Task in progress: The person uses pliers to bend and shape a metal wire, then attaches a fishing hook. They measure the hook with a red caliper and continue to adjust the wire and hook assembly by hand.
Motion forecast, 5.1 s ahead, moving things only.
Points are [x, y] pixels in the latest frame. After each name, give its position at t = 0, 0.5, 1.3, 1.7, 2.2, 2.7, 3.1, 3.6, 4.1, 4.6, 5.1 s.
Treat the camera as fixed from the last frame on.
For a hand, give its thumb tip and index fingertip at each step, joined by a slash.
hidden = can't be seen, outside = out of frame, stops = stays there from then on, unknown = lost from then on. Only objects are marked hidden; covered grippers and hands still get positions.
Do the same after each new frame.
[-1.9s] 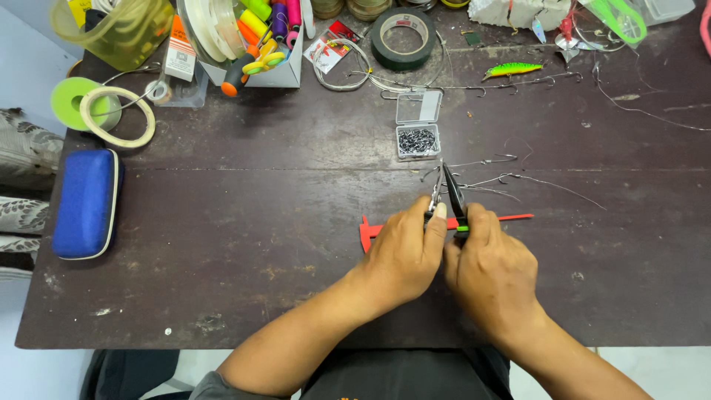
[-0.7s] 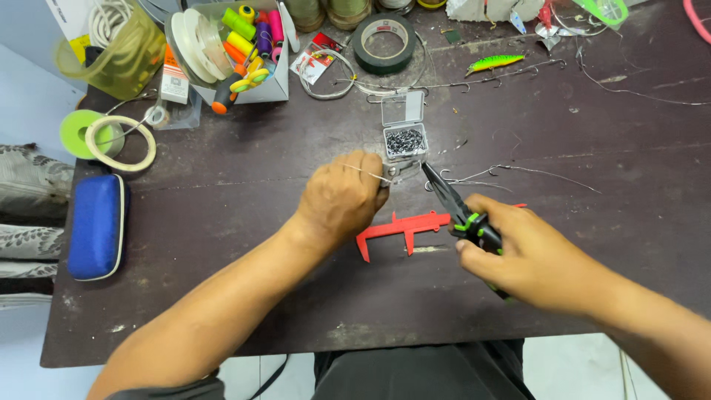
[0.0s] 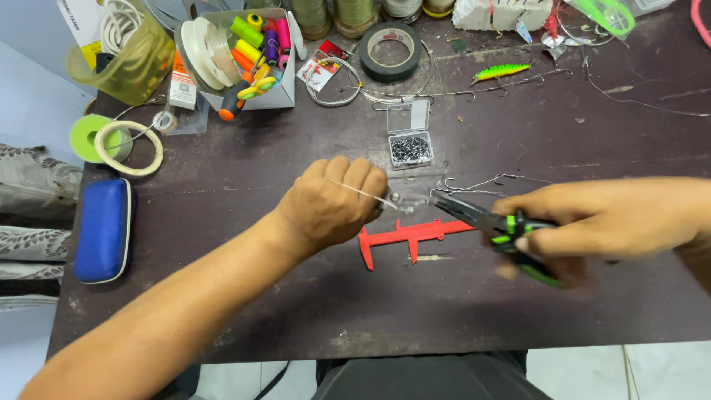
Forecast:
green and black long-nose pliers: [502, 228] [441, 212] [495, 179] [493, 173] [492, 171] [483, 175] [473, 191] [478, 199] [481, 198] [464, 193] [476, 190]
small silver pliers with black handles: [389, 198] [395, 193] [391, 227] [389, 231] [387, 235] [385, 236] [378, 243] [389, 240] [409, 228] [418, 209] [419, 209]
wire rig with fishing hooks: [387, 202] [412, 164] [449, 205] [448, 219] [448, 221] [447, 226] [436, 243] [430, 220] [445, 195] [443, 171] [445, 174]
left hand: [379, 181]/[365, 190] [404, 197]/[398, 209] [401, 226]/[385, 257] [398, 236]/[379, 264] [398, 238]/[376, 267] [394, 238]/[373, 266] [389, 249]/[363, 273] [397, 248]/[376, 275] [421, 235]/[409, 269] [425, 217]/[424, 239] [428, 215]/[424, 239]
right hand: [523, 243]/[504, 260] [440, 235]/[432, 193] [514, 155]/[502, 145] [512, 145]/[499, 137] [515, 139]/[499, 137] [499, 144]/[493, 138] [500, 156]/[479, 158] [511, 168]/[494, 178] [499, 180]/[500, 175] [467, 201]/[467, 170] [482, 192]/[490, 149]

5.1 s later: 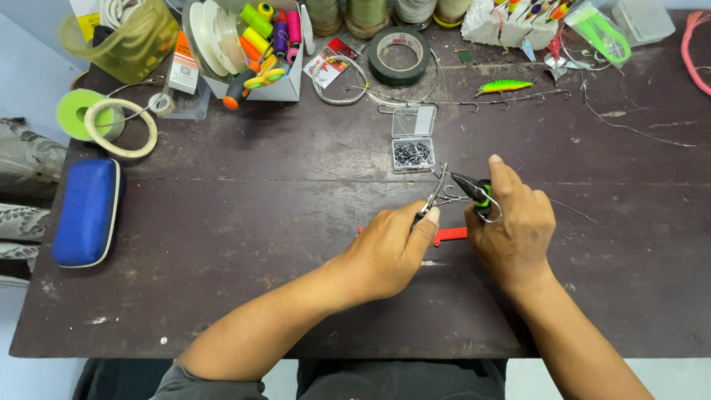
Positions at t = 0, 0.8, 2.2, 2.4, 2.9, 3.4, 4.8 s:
green and black long-nose pliers: [480, 194] [478, 194] [500, 225] [476, 240] [510, 256] stops
small silver pliers with black handles: [425, 209] [428, 210] [410, 202] [396, 202] [400, 233] [397, 245] [363, 244]
wire rig with fishing hooks: [453, 177] [455, 178] [415, 167] [394, 151] [402, 177] hidden [483, 178]
left hand: [434, 216]/[427, 239] [434, 220]/[427, 243] [418, 202]/[417, 228] [403, 200]/[413, 224] [404, 217]/[416, 245] [398, 243]/[418, 250] [450, 179]/[456, 192]
right hand: [482, 198]/[495, 156] [476, 192]/[496, 166] [489, 237]/[491, 207] [460, 240]/[473, 220] [440, 212]/[445, 191] [454, 186]/[447, 182] [528, 159]/[514, 173]

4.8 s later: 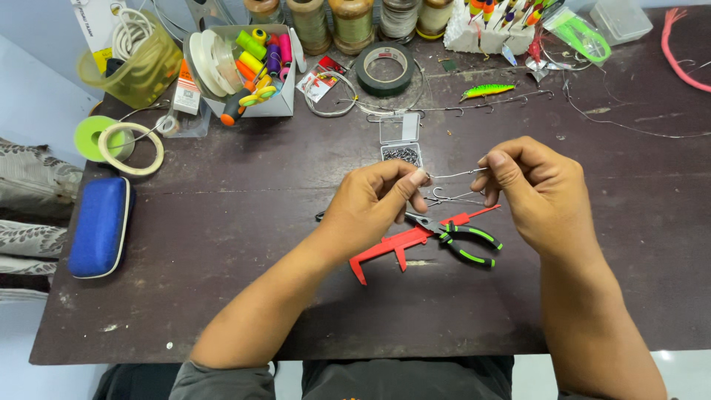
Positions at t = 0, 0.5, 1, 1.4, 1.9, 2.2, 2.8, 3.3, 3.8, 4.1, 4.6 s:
wire rig with fishing hooks: [453, 174] [441, 175] [437, 180] [406, 191] [405, 193] [402, 193] [399, 195] [397, 195] [398, 194] [402, 191] [405, 203]
left hand: [421, 176]/[430, 189] [400, 173]/[408, 188] [396, 173]/[405, 197] [397, 180]/[402, 207] [393, 178]/[397, 200] [388, 178]/[391, 202] [386, 181]/[388, 203] [385, 185]/[384, 208] [366, 181]/[371, 204] [372, 187]/[364, 214] [365, 201]/[375, 198]
right hand: [493, 154]/[483, 168] [481, 165]/[468, 170] [481, 172]/[472, 171] [454, 209]/[479, 182] [405, 216]/[413, 198] [404, 208]/[411, 198] [400, 205]/[411, 198] [391, 202]/[391, 187] [423, 198]/[424, 199] [443, 197]/[441, 200] [438, 207]/[435, 218]

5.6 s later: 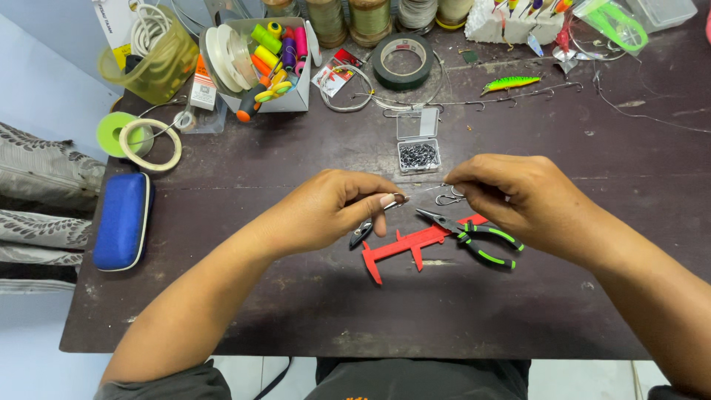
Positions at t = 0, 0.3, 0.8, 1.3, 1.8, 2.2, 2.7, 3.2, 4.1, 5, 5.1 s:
wire rig with fishing hooks: [423, 192] [420, 198] [418, 215] [418, 215] [419, 220] [404, 208] [402, 210] [409, 206] [423, 201] [423, 190] [426, 191]
left hand: [391, 201]/[406, 204] [391, 200]/[405, 208] [390, 218]/[399, 234] [390, 216]/[395, 234] [391, 225]/[393, 240] [392, 205]/[402, 222] [389, 208]/[407, 217] [389, 209]/[388, 215] [391, 207]/[393, 209] [392, 214]/[394, 222] [394, 209]/[398, 211]
right hand: [461, 191]/[448, 185] [464, 206]/[445, 195] [468, 214]/[445, 207] [467, 219]/[445, 212] [467, 217]/[444, 210] [457, 208]/[442, 203] [413, 219]/[403, 215] [428, 207]/[425, 205] [459, 193]/[455, 198] [465, 176]/[449, 180] [468, 177]/[451, 181]

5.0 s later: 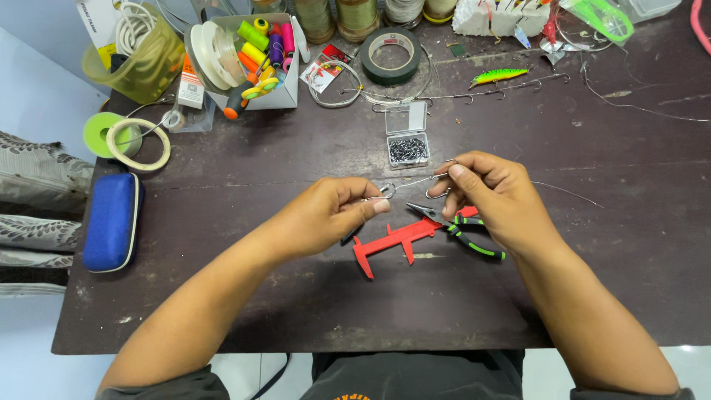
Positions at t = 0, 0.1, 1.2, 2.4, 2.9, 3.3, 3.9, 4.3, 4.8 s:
wire rig with fishing hooks: [411, 183] [413, 184] [409, 189] [420, 198] [430, 202] [438, 211] [458, 177] [453, 164] [445, 147]
left hand: [381, 208]/[383, 216] [382, 203]/[387, 205] [371, 194]/[367, 194] [368, 217]/[329, 227] [354, 228]/[332, 233] [332, 249]/[337, 240] [456, 202]/[453, 186] [443, 184]/[441, 166] [428, 168]/[426, 164]
right hand: [453, 169]/[437, 173] [456, 169]/[439, 174] [455, 183]/[443, 188] [492, 180]/[495, 189] [517, 183]/[521, 195] [515, 166]/[526, 189] [493, 154]/[509, 176] [492, 139]/[507, 157] [475, 118]/[481, 131]

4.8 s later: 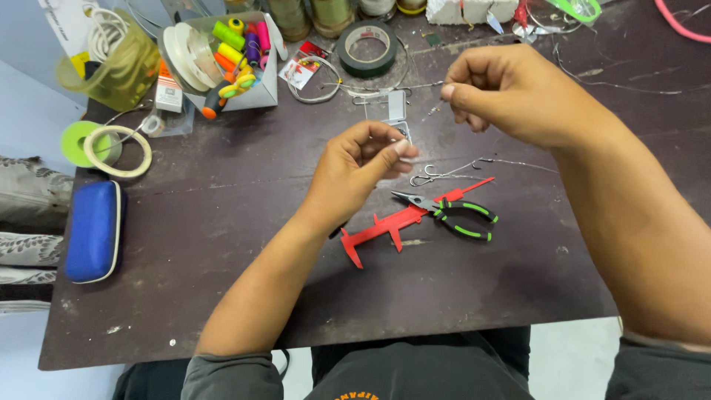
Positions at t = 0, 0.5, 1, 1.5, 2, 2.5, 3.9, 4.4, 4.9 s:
wire rig with fishing hooks: [417, 124] [390, 137] [363, 140] [337, 153] [337, 141] [323, 137] [317, 132] [333, 135] [335, 145]
fishing hook with short wire: [462, 168] [462, 168] [462, 168] [462, 168] [462, 168] [453, 167] [519, 96] [537, 113] [422, 129]
left hand: [401, 146]/[400, 143] [386, 157]/[381, 161] [361, 159]/[354, 155] [343, 143]/[344, 139] [342, 132]/[339, 127] [334, 145]/[331, 133] [330, 146]/[323, 126] [347, 151]/[340, 129] [345, 154]/[338, 131]
right hand: [443, 93]/[450, 106] [401, 103]/[409, 111] [367, 103]/[370, 108] [575, 158]/[569, 155] [470, 186]/[470, 173] [469, 167]/[467, 170] [523, 152]/[515, 143] [505, 153]/[504, 146] [420, 167]/[408, 157]

